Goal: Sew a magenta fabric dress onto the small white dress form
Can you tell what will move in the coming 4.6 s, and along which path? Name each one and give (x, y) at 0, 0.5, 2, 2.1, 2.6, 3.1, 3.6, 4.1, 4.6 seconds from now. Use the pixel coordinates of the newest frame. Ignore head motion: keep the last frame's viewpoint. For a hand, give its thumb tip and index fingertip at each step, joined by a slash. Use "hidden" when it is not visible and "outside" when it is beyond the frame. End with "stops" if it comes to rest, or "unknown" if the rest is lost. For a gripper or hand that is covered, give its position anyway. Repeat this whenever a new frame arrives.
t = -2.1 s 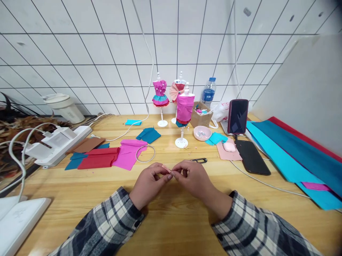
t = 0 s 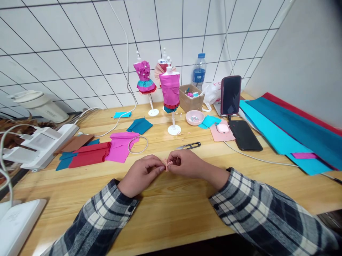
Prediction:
small peach fabric piece: (168, 166) (166, 164) (161, 162) (161, 161) (161, 161) (165, 165) (161, 163) (158, 160) (159, 159)
left hand: (163, 166)/(166, 169) (164, 165)/(164, 167) (164, 164)/(161, 165) (164, 164)/(162, 166) (166, 165)/(164, 157) (165, 161)/(167, 164) (162, 158)/(163, 158) (160, 156)/(158, 157) (160, 155)/(159, 157)
right hand: (169, 168)/(170, 169) (165, 167)/(166, 166) (166, 164)/(166, 165) (165, 164)/(166, 165) (166, 163)/(164, 165) (166, 159)/(164, 157) (166, 158)/(166, 159) (165, 158)/(166, 159) (161, 158)/(164, 160)

